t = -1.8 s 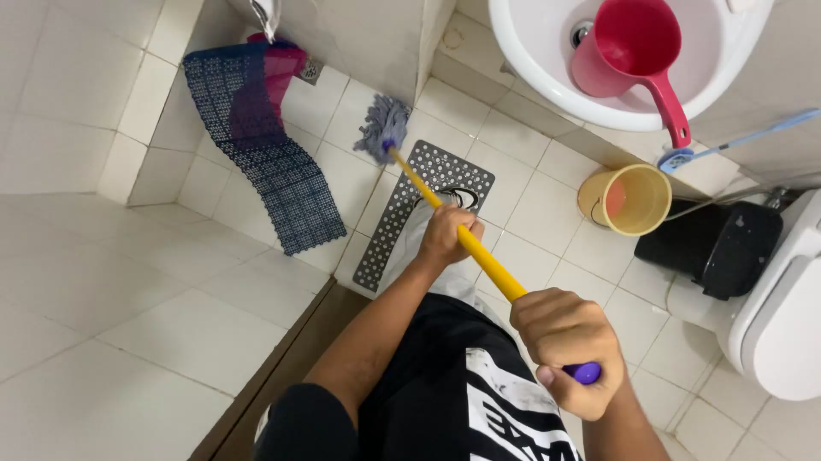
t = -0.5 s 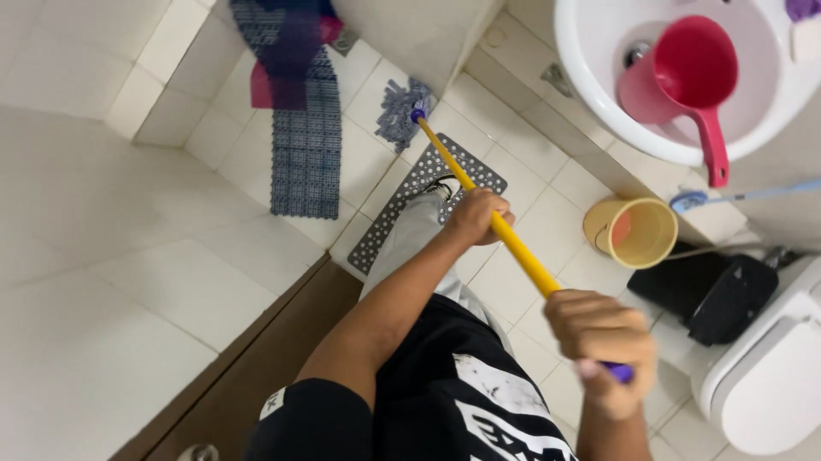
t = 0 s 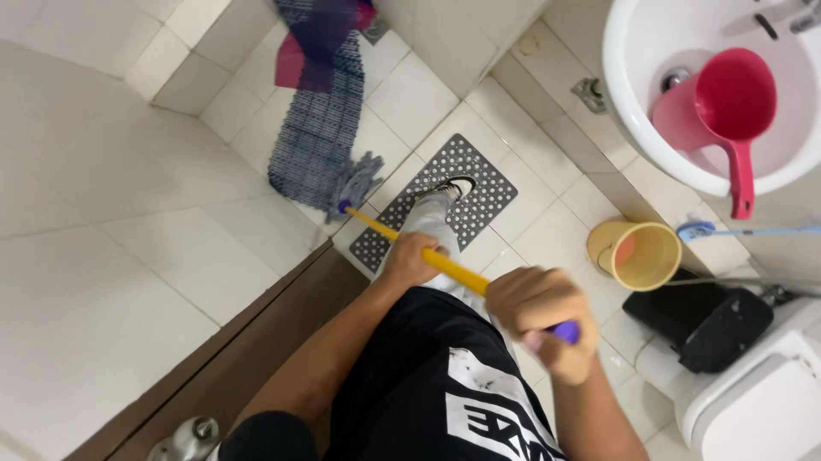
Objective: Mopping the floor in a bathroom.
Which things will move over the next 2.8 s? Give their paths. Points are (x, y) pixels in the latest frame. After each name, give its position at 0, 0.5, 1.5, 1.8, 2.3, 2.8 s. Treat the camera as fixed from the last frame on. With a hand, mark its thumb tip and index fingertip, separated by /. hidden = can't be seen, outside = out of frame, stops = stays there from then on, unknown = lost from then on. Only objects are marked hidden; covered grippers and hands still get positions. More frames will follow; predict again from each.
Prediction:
mop with yellow handle and grey head: (389, 233) (421, 205) (619, 279) (633, 315) (633, 408) outside
left hand: (445, 250)/(427, 258) (469, 242)/(450, 251) (575, 326)/(564, 317) (573, 360)/(567, 346) (552, 428)/(555, 427) outside
right hand: (534, 340)/(547, 338) (567, 405)/(584, 401) outside outside outside outside

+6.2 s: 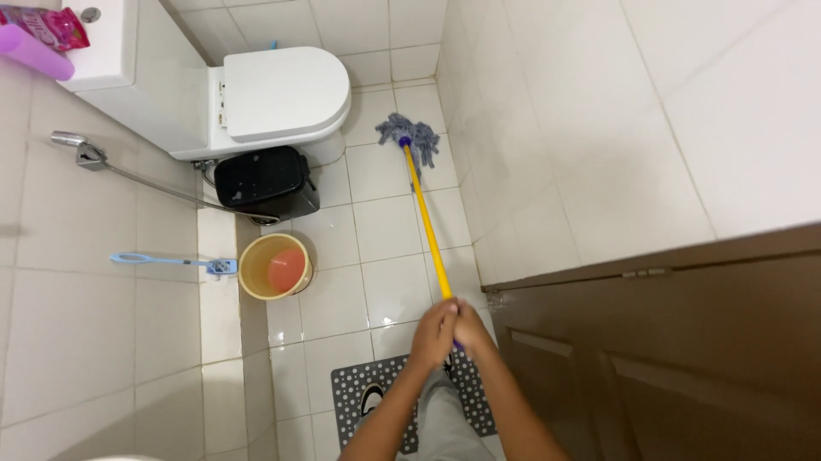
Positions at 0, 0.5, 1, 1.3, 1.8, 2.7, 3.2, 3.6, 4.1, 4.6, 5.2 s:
mop with yellow handle and grey head: (426, 218) (381, 268) (306, 352) (229, 437) (69, 372) hidden hidden (107, 222) (220, 223) (230, 244) (313, 282)
chrome bidet sprayer with hose: (73, 143) (73, 143) (73, 143) (73, 143) (73, 143) (81, 193) (189, 143) (318, 223) (325, 249) (335, 249) (349, 258)
left hand: (453, 312)/(459, 303) outside outside (276, 455)/(261, 424) outside unknown

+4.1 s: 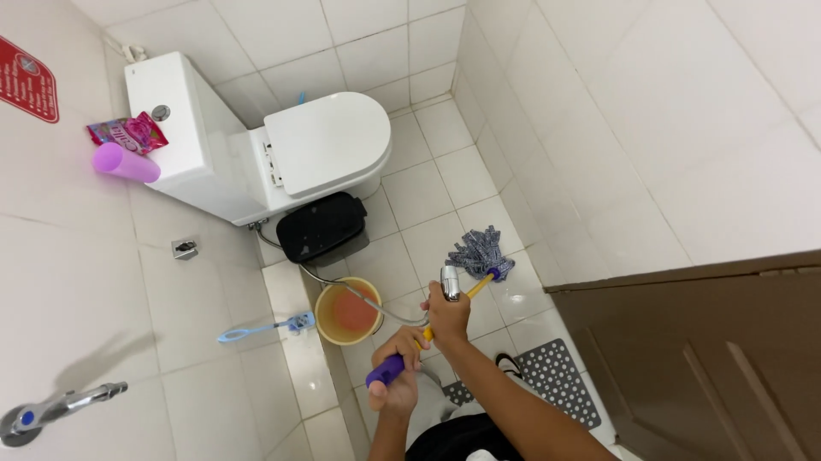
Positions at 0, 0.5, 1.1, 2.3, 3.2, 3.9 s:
mop with yellow handle and grey head: (475, 291) (492, 309) (581, 332) (563, 351) (564, 362) (373, 393)
chrome bidet sprayer with hose: (449, 284) (461, 285) (488, 294) (490, 299) (482, 300) (389, 291)
left hand: (371, 381)/(408, 366) (390, 396)/(421, 378) (473, 444)/(492, 413) outside/(490, 433) outside/(498, 443) (323, 442)/(367, 403)
right hand: (432, 280)/(430, 290) (448, 287)/(447, 298) (499, 302)/(495, 312) (489, 312)/(488, 320) (481, 313)/(478, 318) (348, 330)/(358, 327)

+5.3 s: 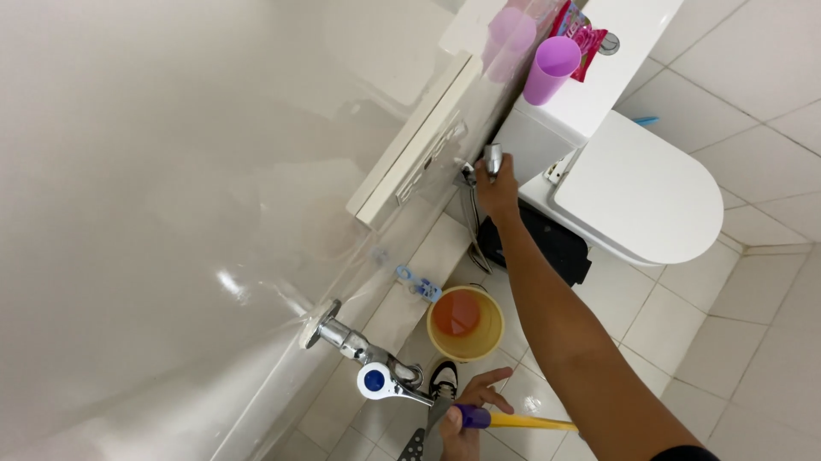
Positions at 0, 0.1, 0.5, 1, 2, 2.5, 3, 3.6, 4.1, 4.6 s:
mop with yellow handle and grey head: (532, 421) (533, 422) (552, 424) outside outside outside outside outside outside outside
chrome bidet sprayer with hose: (491, 161) (483, 165) (473, 167) (529, 175) stops
left hand: (453, 398)/(506, 407) (457, 399)/(510, 411) (476, 398)/(523, 410) outside outside outside outside outside outside outside
right hand: (477, 164)/(489, 161) (472, 166)/(488, 161) (462, 184)/(499, 155) outside unknown

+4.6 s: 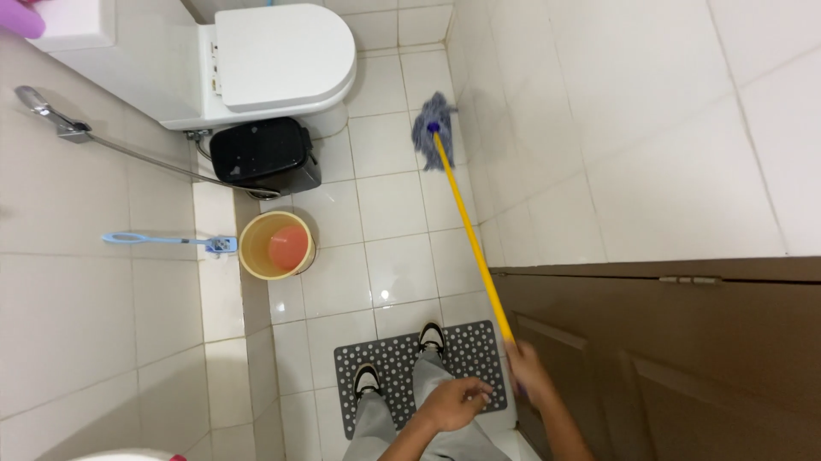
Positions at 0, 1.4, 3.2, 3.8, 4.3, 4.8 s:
mop with yellow handle and grey head: (470, 233) hidden (475, 263) (467, 266) (479, 267) (490, 267)
left hand: (485, 401)/(489, 395) (502, 426)/(507, 419) (517, 404)/(522, 389) (470, 422)/(476, 405) outside (484, 391)/(488, 389)

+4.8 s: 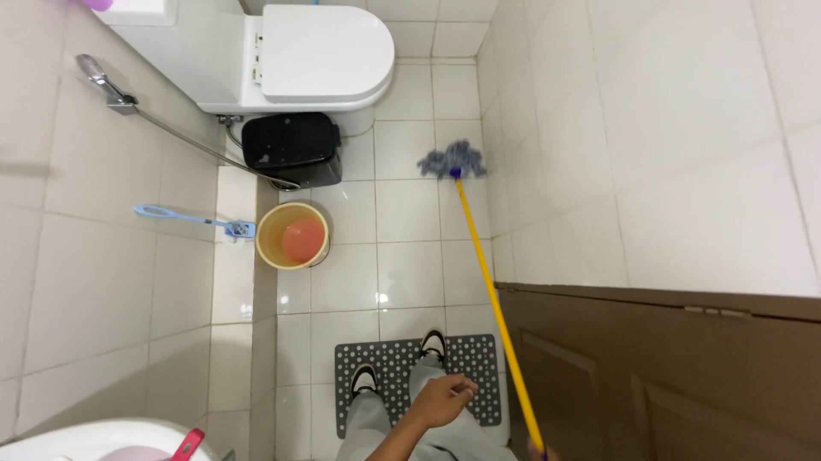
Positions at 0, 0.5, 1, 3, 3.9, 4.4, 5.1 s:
mop with yellow handle and grey head: (488, 278) (448, 224) (385, 314) (405, 263) (361, 353) (395, 295) (485, 253)
left hand: (470, 394)/(474, 393) (445, 361)/(449, 352) (382, 418)/(388, 422) unknown
right hand: (524, 413)/(525, 413) (452, 317)/(450, 330) (355, 449)/(377, 434) (382, 386)/(384, 361) outside (365, 456)/(368, 447) (522, 395)/(524, 378)

